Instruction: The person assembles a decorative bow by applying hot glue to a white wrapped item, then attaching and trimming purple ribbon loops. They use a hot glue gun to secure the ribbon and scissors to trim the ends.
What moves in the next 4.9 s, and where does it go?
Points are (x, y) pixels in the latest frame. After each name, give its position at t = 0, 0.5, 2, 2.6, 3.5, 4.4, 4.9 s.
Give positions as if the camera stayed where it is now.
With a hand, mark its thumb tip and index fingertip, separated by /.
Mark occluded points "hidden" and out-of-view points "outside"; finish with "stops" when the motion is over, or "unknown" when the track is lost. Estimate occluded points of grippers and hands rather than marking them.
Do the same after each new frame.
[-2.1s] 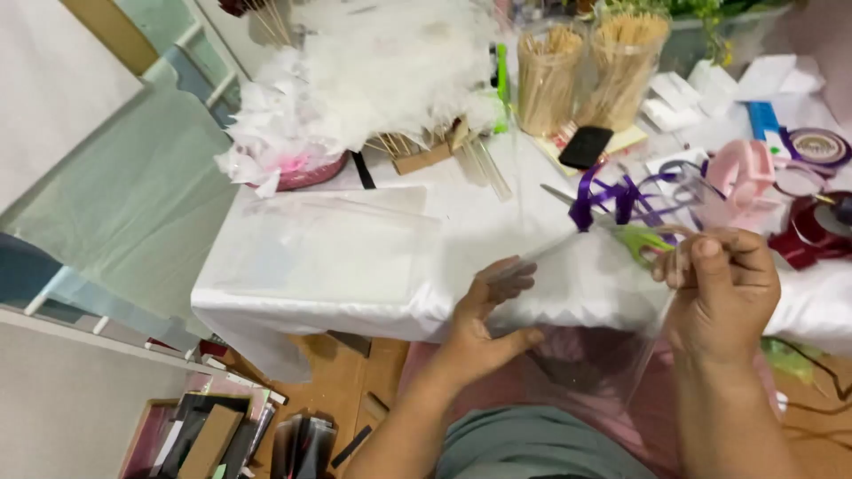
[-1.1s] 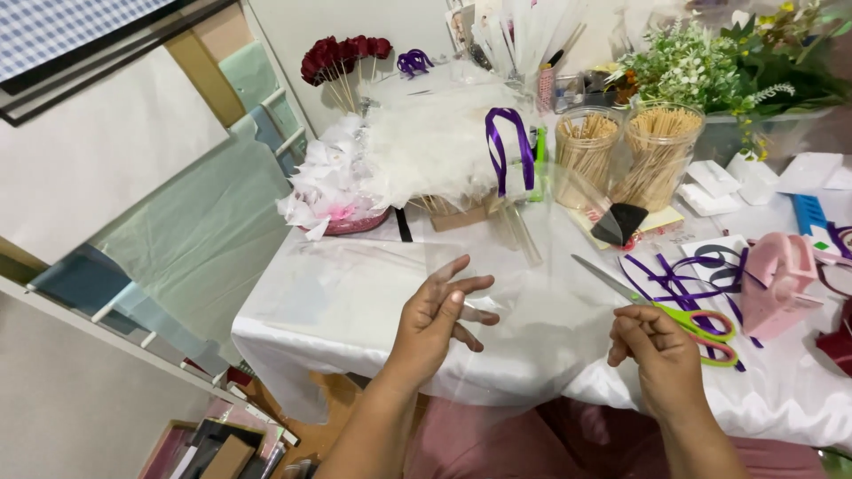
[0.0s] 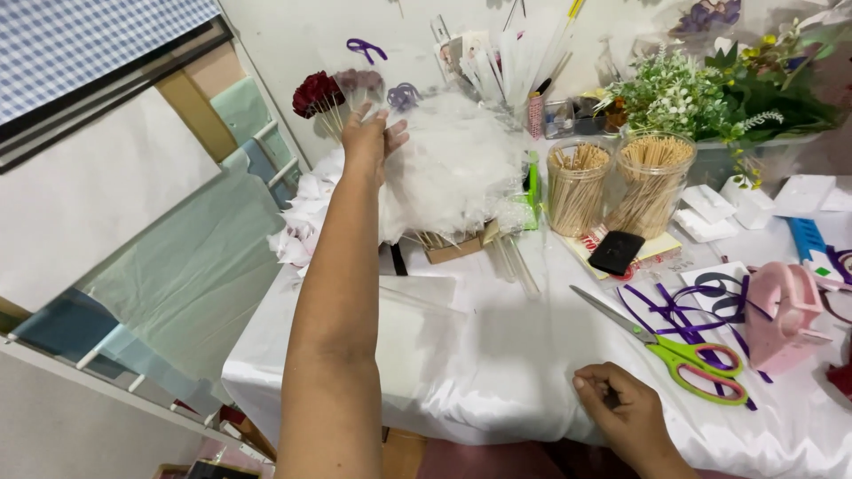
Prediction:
clear plastic bag: (397, 335) (397, 335) (402, 367) (464, 364) (603, 443) outside outside
left hand: (382, 114)/(369, 104) (359, 111)/(331, 107) (419, 343)/(419, 314) (449, 353)/(447, 322) (444, 381)/(433, 338) (535, 446)/(549, 458) (530, 446)/(536, 439)
right hand: (579, 384)/(577, 382) (583, 386)/(582, 384) (569, 402)/(571, 405) (508, 426)/(545, 359) (713, 380)/(705, 389) (704, 439)/(705, 430) (697, 454)/(701, 446)

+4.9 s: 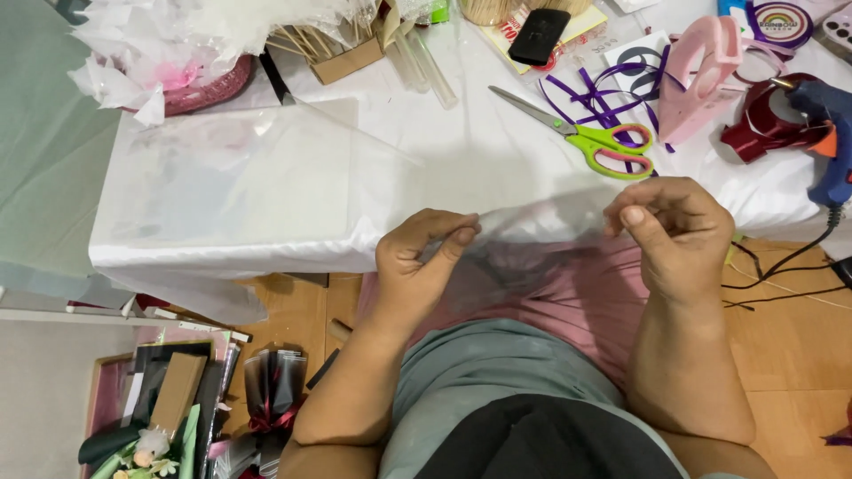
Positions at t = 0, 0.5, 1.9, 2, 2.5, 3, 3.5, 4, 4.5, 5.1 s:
clear plastic bag: (539, 246) (533, 235) (452, 159) (454, 158) (451, 150) stops
blue hot glue gun: (828, 120) (828, 120) (828, 120) (828, 120) (828, 120) outside outside outside (800, 199) (519, 135)
left hand: (469, 232)/(474, 224) (477, 242)/(473, 240) (475, 207)/(473, 197) (476, 209)/(471, 193) (475, 208)/(471, 184) (476, 203)/(474, 186) (476, 201)/(474, 186) (477, 201)/(475, 185) (469, 196)/(465, 181) (461, 191)/(456, 177)
right hand: (627, 205)/(630, 198) (615, 227)/(627, 219) (563, 176)/(587, 137) (560, 170)/(587, 135) (592, 154)/(607, 132) (822, 162)/outside outside outside outside (564, 199)/(570, 189)

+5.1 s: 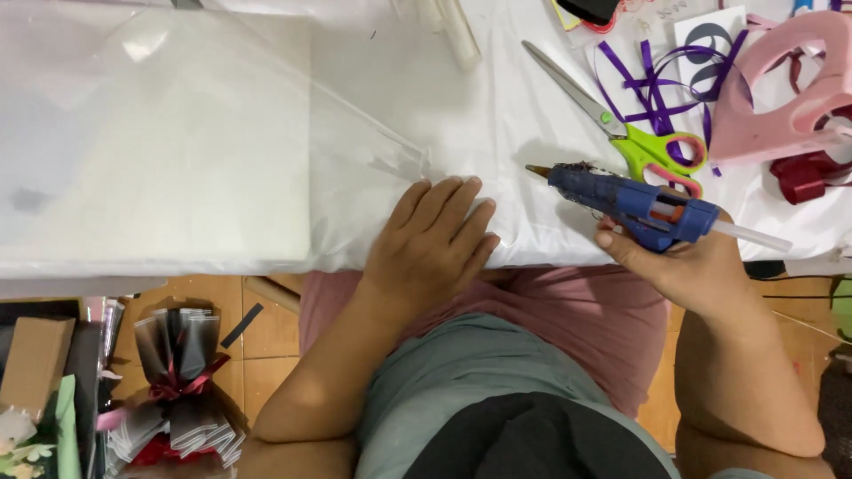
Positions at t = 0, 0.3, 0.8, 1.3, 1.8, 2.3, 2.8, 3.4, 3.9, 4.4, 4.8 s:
blue hot glue gun: (636, 206) (621, 192) (617, 207) (627, 199) (619, 208) (657, 203) (642, 201) (637, 198) (651, 208) (612, 213) (766, 214)
right hand: (603, 236)/(610, 223) (592, 224)/(601, 209) (593, 237)/(602, 227) (598, 229)/(607, 215) (595, 238)/(604, 224) (622, 232)/(637, 194) (612, 231)/(640, 182) (610, 229)/(627, 203) (616, 235)/(632, 210) (588, 238)/(605, 231) (725, 234)/(759, 213)

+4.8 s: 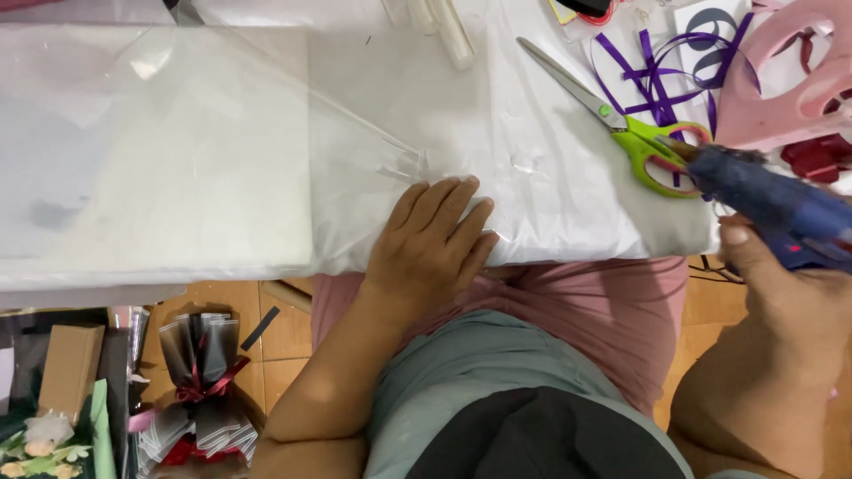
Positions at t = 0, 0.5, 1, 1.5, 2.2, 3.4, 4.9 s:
blue hot glue gun: (775, 202) outside outside outside outside stops
short purple ribbon strip: hidden hidden hidden hidden hidden (760, 123) (570, 173)
left hand: (493, 228)/(487, 204) (504, 223)/(504, 202) (506, 226)/(505, 208) (510, 229)/(509, 207) (503, 225)/(503, 205) (494, 226)/(491, 211) (556, 182)/(573, 176)
right hand: (732, 225)/(768, 202) outside outside outside (655, 90)/(651, 64) (782, 140)/(768, 136) (596, 173)/(618, 140)

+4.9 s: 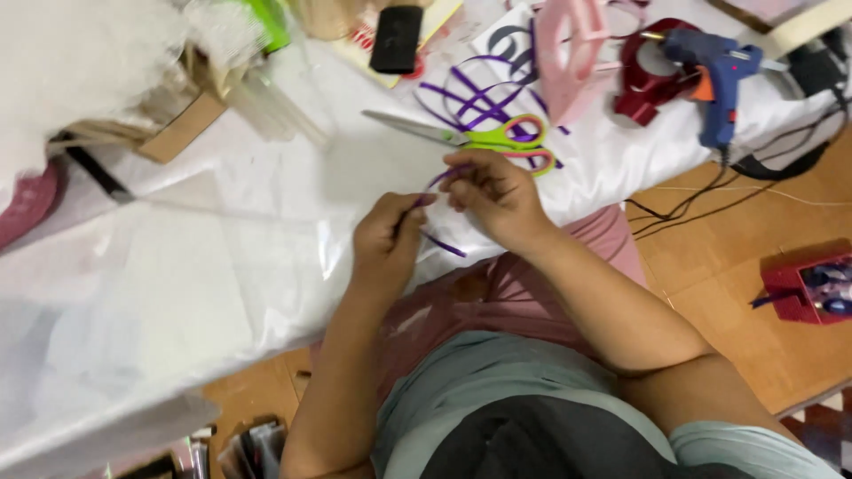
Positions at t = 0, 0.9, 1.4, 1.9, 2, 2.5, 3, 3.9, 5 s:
short purple ribbon strip: (429, 197) (384, 239) (399, 239) (416, 238) (421, 241) (425, 216) (395, 176) (385, 177) (387, 184)
left hand: (417, 209)/(429, 199) (379, 226)/(394, 219) (392, 231)/(395, 207) (406, 240)/(406, 222) (408, 244)/(409, 227) (393, 253)/(395, 228) (379, 217)/(360, 189) (369, 205)/(359, 208) (372, 202)/(356, 181)
right hand: (455, 187)/(456, 157) (698, 117)/(736, 112) (584, 177)/(587, 151) (460, 206)/(436, 201) (452, 238)/(435, 226) (460, 224)/(449, 215) (430, 190)/(434, 181) (417, 191)/(416, 169) (410, 190)/(410, 170)

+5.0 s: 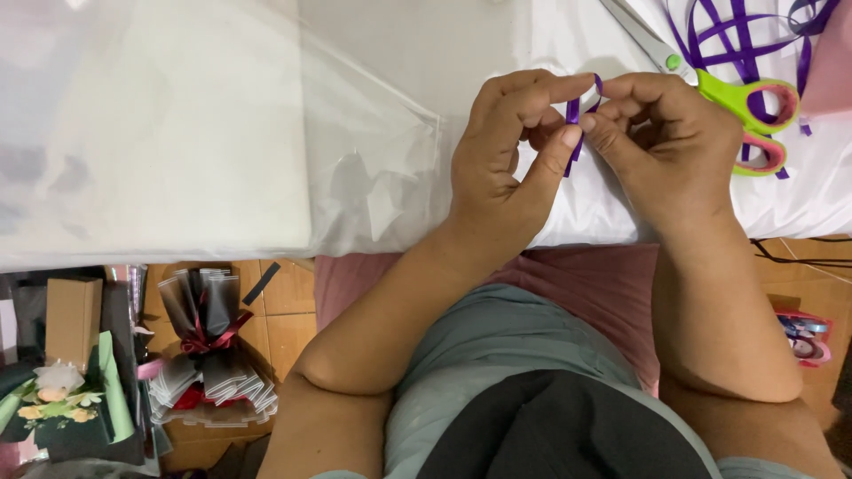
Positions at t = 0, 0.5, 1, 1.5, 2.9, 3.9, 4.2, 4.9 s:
short purple ribbon strip: (582, 104) (593, 104) (591, 104) (597, 104) (574, 92) (589, 88) (582, 88) (592, 92)
left hand: (570, 129)/(581, 88) (575, 129)/(589, 87) (576, 127)/(589, 86) (583, 131)/(591, 86) (529, 133)/(513, 74) (595, 203)/(571, 152) (597, 207)/(564, 151) (595, 205)/(559, 146)
right hand: (581, 119)/(604, 92) (647, 139)/(605, 144) (613, 128)/(583, 141) (606, 149)/(627, 123) (557, 110)/(593, 62) (571, 120)/(579, 70) (566, 118)/(574, 75) (648, 81)/(666, 63)

